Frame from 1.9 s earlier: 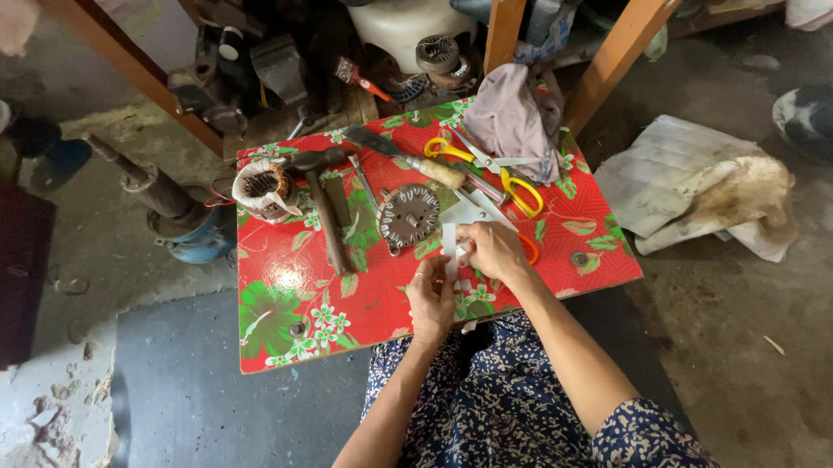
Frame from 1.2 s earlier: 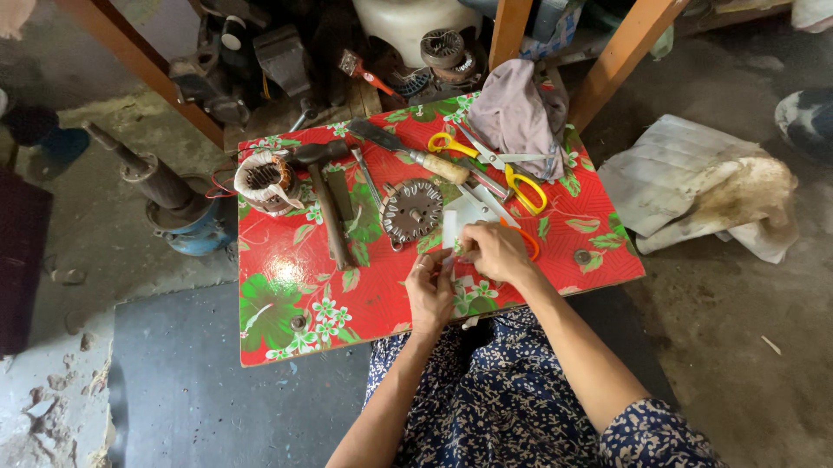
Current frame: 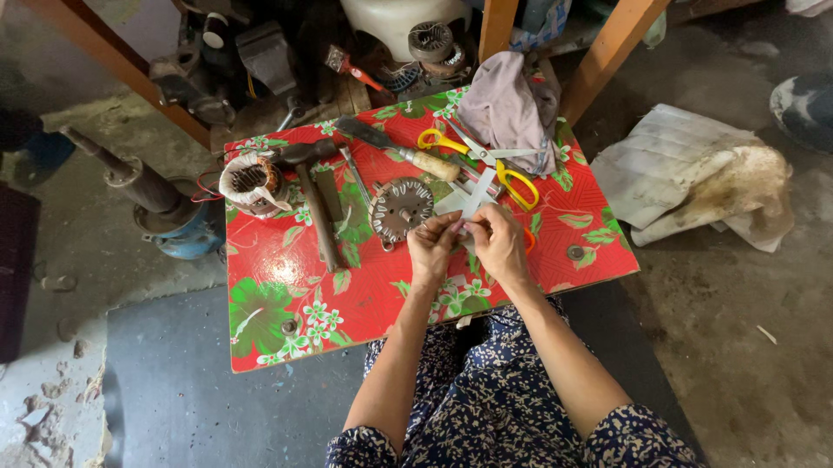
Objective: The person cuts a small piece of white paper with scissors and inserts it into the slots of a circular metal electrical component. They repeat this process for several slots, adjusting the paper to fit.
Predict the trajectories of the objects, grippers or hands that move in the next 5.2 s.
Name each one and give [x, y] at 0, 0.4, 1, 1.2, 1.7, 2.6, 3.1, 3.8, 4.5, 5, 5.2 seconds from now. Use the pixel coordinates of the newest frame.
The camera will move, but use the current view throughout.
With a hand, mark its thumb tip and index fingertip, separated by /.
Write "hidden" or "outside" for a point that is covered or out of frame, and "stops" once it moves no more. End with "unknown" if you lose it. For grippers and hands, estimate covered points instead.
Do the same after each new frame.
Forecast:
white paper strip: [478, 195] [479, 197] [484, 198] [487, 199] [487, 199] [484, 209] [494, 212] stops
right hand: [470, 222]/[478, 222] [469, 224]/[474, 219] [470, 226]/[472, 222] [471, 224]/[472, 219] [470, 226]/[471, 221] [473, 224]/[495, 194] [470, 232]/[472, 205] stops

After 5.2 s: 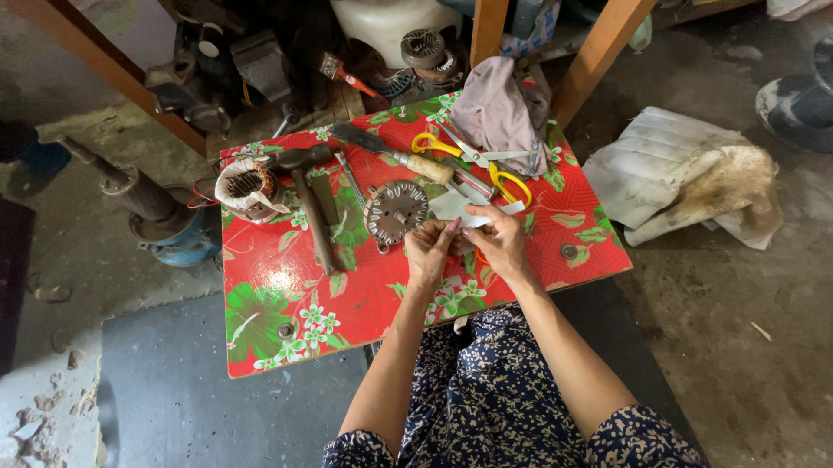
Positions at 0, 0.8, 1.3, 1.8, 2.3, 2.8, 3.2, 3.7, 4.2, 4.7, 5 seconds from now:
white paper strip: [488, 216] [483, 210] [477, 203] [474, 203] [480, 206] stops
orange-handled scissors: [482, 255] [483, 233] [490, 254] [508, 285] [482, 268] stops
right hand: [465, 230]/[466, 208] [490, 246]/[498, 224] [506, 278]/[511, 247] [524, 308]/[516, 292] [491, 281]/[487, 287] [489, 278]/[481, 272] stops

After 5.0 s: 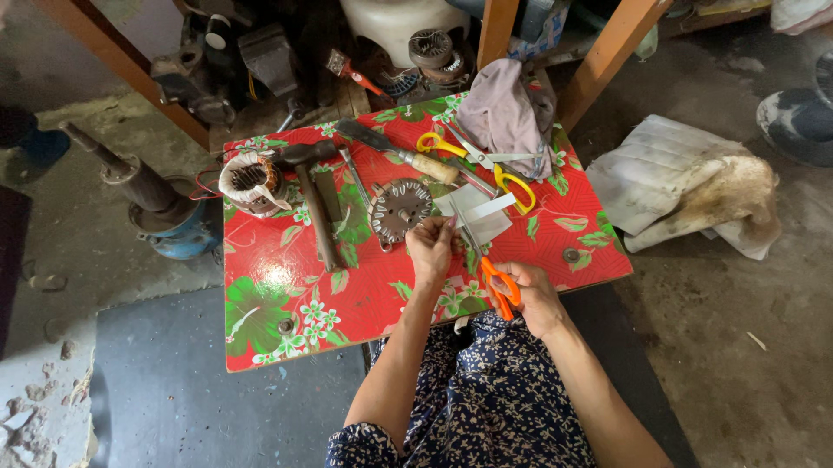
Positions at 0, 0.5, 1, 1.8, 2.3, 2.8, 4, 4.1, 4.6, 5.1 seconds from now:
orange-handled scissors: [487, 265] [486, 264] [486, 264] [487, 266] [489, 267] [490, 267] [492, 243] [492, 241] [502, 249] [502, 249]
right hand: [496, 278]/[486, 274] [496, 279]/[486, 273] [497, 278]/[486, 273] [497, 277]/[486, 272] [496, 278]/[489, 278] [496, 281]/[490, 274] [504, 258]/[503, 238] [503, 242]/[500, 228] [470, 210]/[467, 207] [467, 214]/[465, 212]

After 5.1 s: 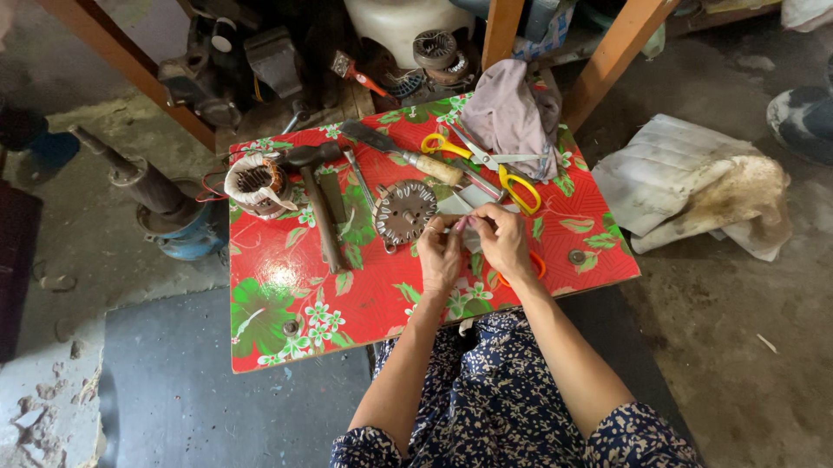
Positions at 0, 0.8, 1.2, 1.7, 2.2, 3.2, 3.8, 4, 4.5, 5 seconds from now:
white paper strip: hidden hidden hidden [515, 209] [496, 209] [485, 216] stops
right hand: [472, 217]/[470, 215] [505, 221]/[507, 203] [501, 229]/[506, 211] [510, 212]/[516, 205] [506, 207]/[505, 201] [486, 219]/[494, 201] [468, 224]/[469, 219] stops

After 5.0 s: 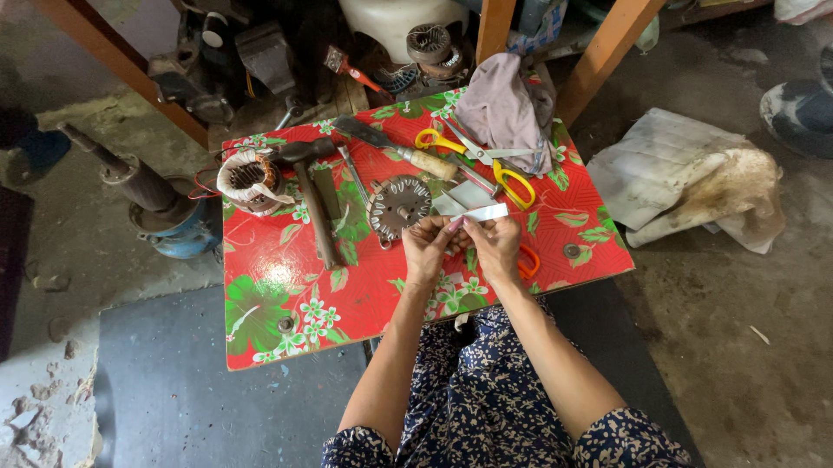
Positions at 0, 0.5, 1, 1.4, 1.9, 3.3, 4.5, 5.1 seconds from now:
orange-handled scissors: [526, 259] [526, 259] [526, 259] [500, 241] [495, 255] [482, 266] stops
right hand: [466, 221]/[467, 215] [465, 220]/[463, 216] [463, 221]/[462, 218] [489, 238]/[500, 221] [506, 277]/[507, 252] [491, 281]/[484, 278] stops

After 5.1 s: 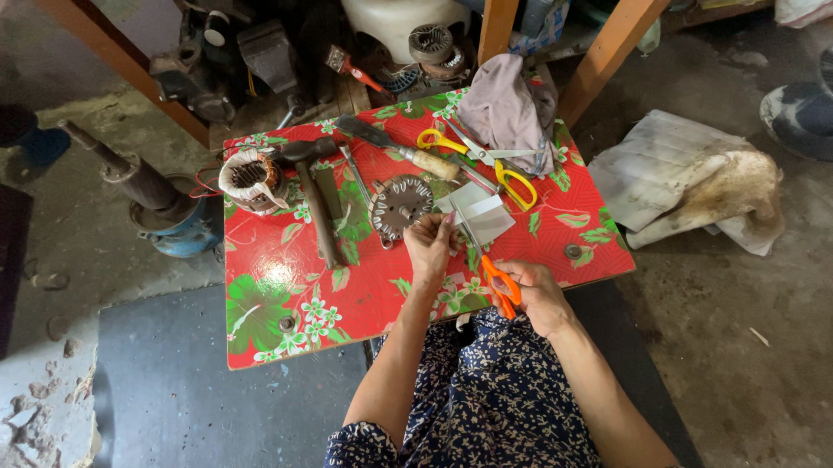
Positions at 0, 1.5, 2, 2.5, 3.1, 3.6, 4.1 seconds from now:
orange-handled scissors: [487, 264] [517, 230] [510, 199] stops
right hand: [496, 278]/[488, 273] [509, 255]/[521, 243] [492, 221]/[477, 207] [480, 213]/[479, 208] [471, 212]/[470, 203] [463, 222]/[463, 212] [462, 219]/[457, 210]

